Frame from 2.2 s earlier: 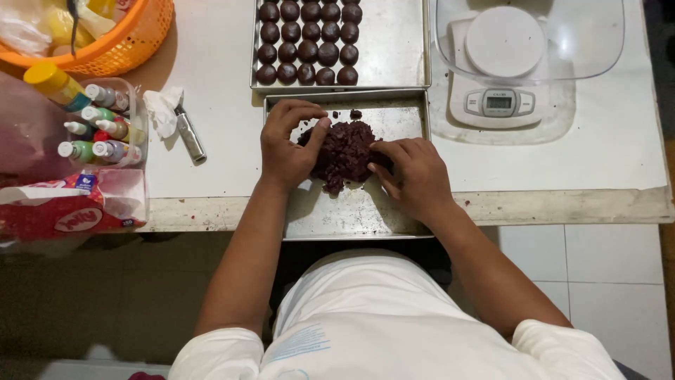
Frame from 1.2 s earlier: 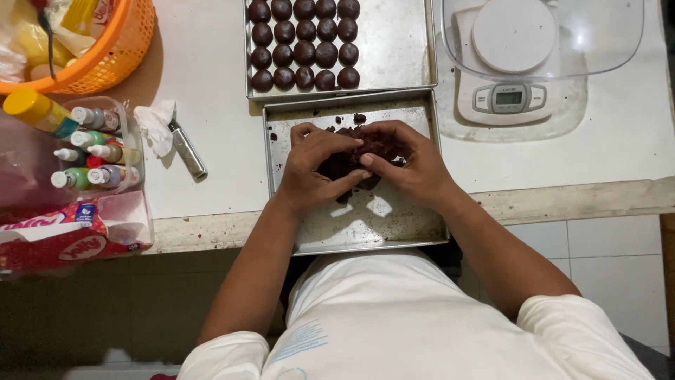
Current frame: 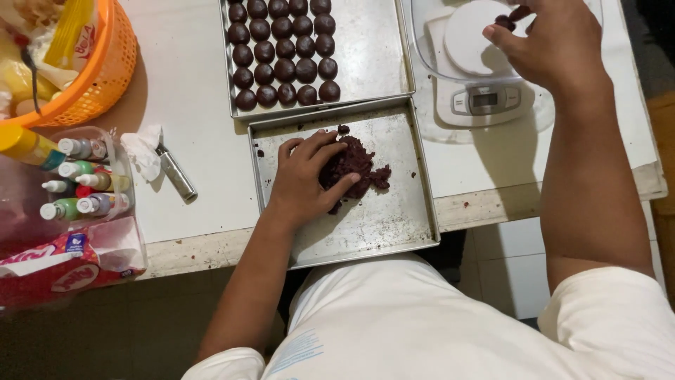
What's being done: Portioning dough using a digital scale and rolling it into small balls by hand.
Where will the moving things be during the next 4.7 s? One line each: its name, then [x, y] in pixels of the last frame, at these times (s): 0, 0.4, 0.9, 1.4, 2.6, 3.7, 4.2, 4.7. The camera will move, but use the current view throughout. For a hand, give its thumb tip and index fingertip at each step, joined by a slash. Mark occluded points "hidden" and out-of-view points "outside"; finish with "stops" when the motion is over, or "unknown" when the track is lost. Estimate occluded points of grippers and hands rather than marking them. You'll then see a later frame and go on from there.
small portion of dark brown dough: [505, 22] [481, 34] [481, 34] [481, 34] [481, 39] stops
left hand: [357, 178]/[344, 145] [362, 193]/[343, 148] [359, 193]/[342, 149] stops
right hand: [490, 29]/[506, 15] [343, 169]/[337, 136] [342, 168]/[336, 136] [343, 169]/[336, 137] [493, 50]/[488, 33] unknown

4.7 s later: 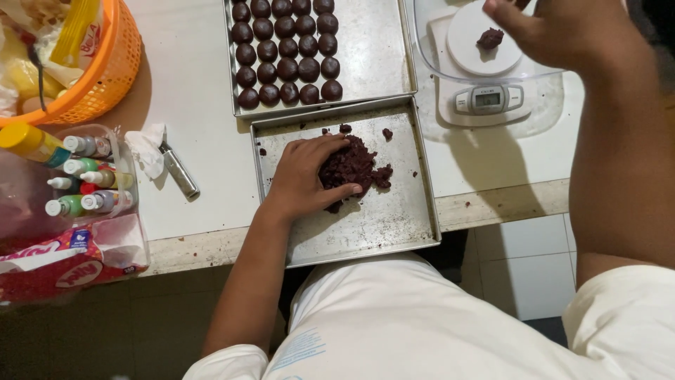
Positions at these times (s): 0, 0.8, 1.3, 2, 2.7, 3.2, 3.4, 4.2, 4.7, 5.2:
small portion of dark brown dough: [489, 39] [374, 107] [334, 132] [332, 126] hidden hidden hidden hidden hidden hidden
left hand: [360, 192]/[348, 142] [339, 138]/[341, 112] [340, 130]/[332, 121] [332, 130]/[324, 116] [284, 173]/[258, 130] [291, 125]/[339, 86] [274, 124]/[328, 84] [263, 131]/[320, 77] [247, 125]/[295, 170] [292, 121]/[360, 92]
right hand: [493, 3]/[503, 28] [366, 123]/[361, 92] [335, 148]/[331, 116] [337, 132]/[328, 111] [286, 187]/[254, 145] [281, 196]/[236, 132] [278, 187]/[246, 122] [271, 181]/[245, 107] [278, 149]/[252, 81] [255, 192]/[212, 111]

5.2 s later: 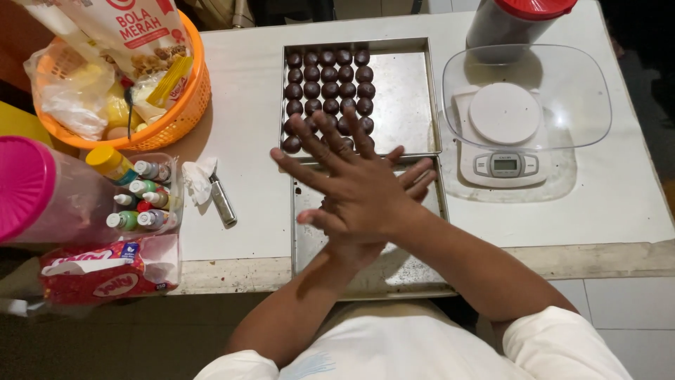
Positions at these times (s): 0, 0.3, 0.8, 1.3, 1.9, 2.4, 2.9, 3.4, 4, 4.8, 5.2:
left hand: [333, 166]/[392, 147] [280, 179]/[334, 116] [294, 176]/[345, 130] [301, 170]/[348, 132] [310, 159]/[362, 129] [315, 167]/[360, 141] [299, 159]/[350, 126] [321, 229]/[303, 174] [360, 172]/[403, 157] [301, 166]/[357, 126] [306, 161]/[378, 133]
right hand: [297, 221]/[272, 151] [303, 260]/[270, 195] [306, 260]/[278, 199] [330, 273]/[298, 192] [314, 297]/[277, 230] [308, 269]/[275, 216] [324, 233]/[304, 182] [325, 218]/[313, 161] [308, 225]/[281, 172] [296, 195]/[281, 139] [300, 193]/[294, 124]

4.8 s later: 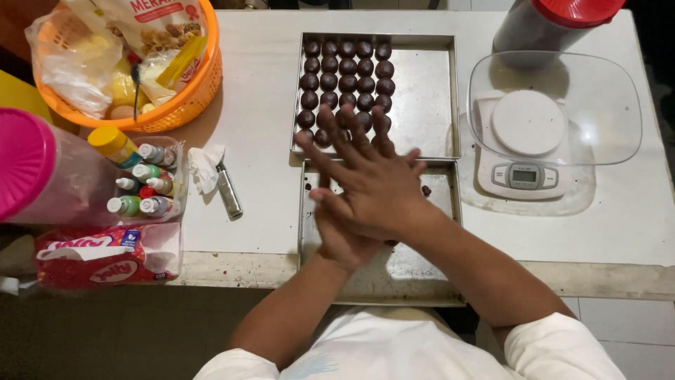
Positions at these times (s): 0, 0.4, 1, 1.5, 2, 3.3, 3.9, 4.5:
left hand: [316, 164]/[377, 125] [323, 159]/[401, 134] [334, 202]/[397, 143] [341, 173]/[404, 162] [332, 221]/[383, 149] [383, 183]/[425, 157] [299, 194]/[371, 145] [319, 174]/[378, 145]
right hand: [310, 194]/[297, 134] [316, 194]/[314, 120] [313, 298]/[278, 239] [323, 299]/[289, 236] [325, 276]/[301, 216] [342, 231]/[323, 155] [318, 281]/[285, 233] [359, 260]/[330, 215]

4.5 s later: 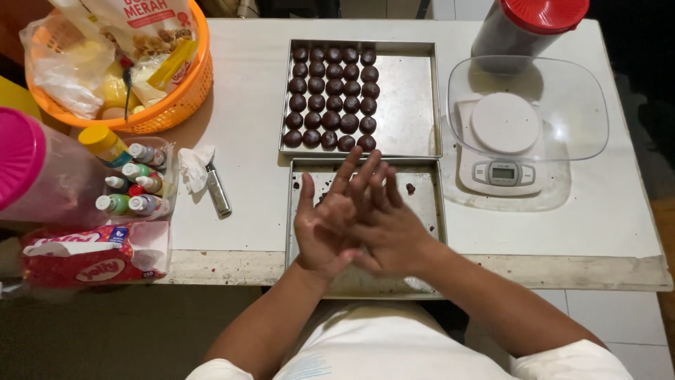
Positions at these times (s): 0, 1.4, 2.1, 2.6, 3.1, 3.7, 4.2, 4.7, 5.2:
left hand: [306, 174]/[362, 147] [358, 195]/[410, 180] [263, 145]/[319, 113] [333, 169]/[387, 150] [331, 199]/[323, 176] [356, 174]/[341, 163] [320, 222]/[311, 171] [346, 181]/[326, 164] [383, 291]/[344, 209]
right hand: [344, 256]/[316, 212] [336, 244]/[302, 190] [327, 230]/[316, 192] [318, 256]/[287, 203] [323, 228]/[298, 193] [324, 221]/[303, 190] [306, 229]/[281, 191] [322, 249]/[290, 200] [334, 298]/[294, 242]

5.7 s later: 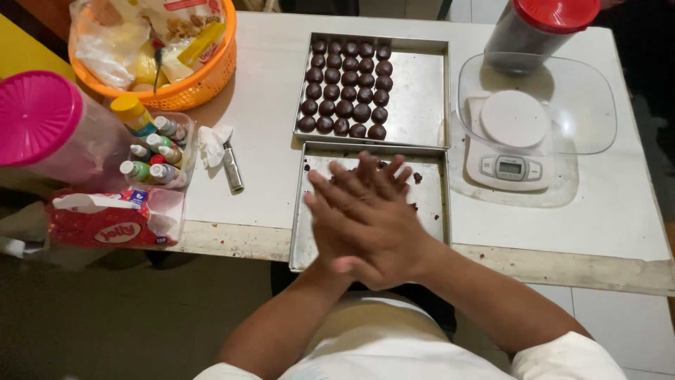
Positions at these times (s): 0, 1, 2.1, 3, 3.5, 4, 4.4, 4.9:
small portion of dark brown dough: hidden [359, 172] [384, 148] [383, 162] [385, 136] [404, 64] [403, 56] [400, 54]
left hand: [326, 218]/[341, 163] [332, 117]/[372, 113] [379, 145]/[380, 138] [383, 163]/[382, 151] [370, 152]/[365, 135] [362, 153]/[358, 139] [361, 150]/[359, 139] [364, 153]/[363, 146]
right hand: [339, 266]/[306, 199] [359, 178]/[365, 160] [384, 166]/[392, 129] [383, 174]/[391, 140] [379, 148]/[391, 121] [397, 67]/[409, 58] [399, 58]/[413, 45] [401, 57]/[409, 45]

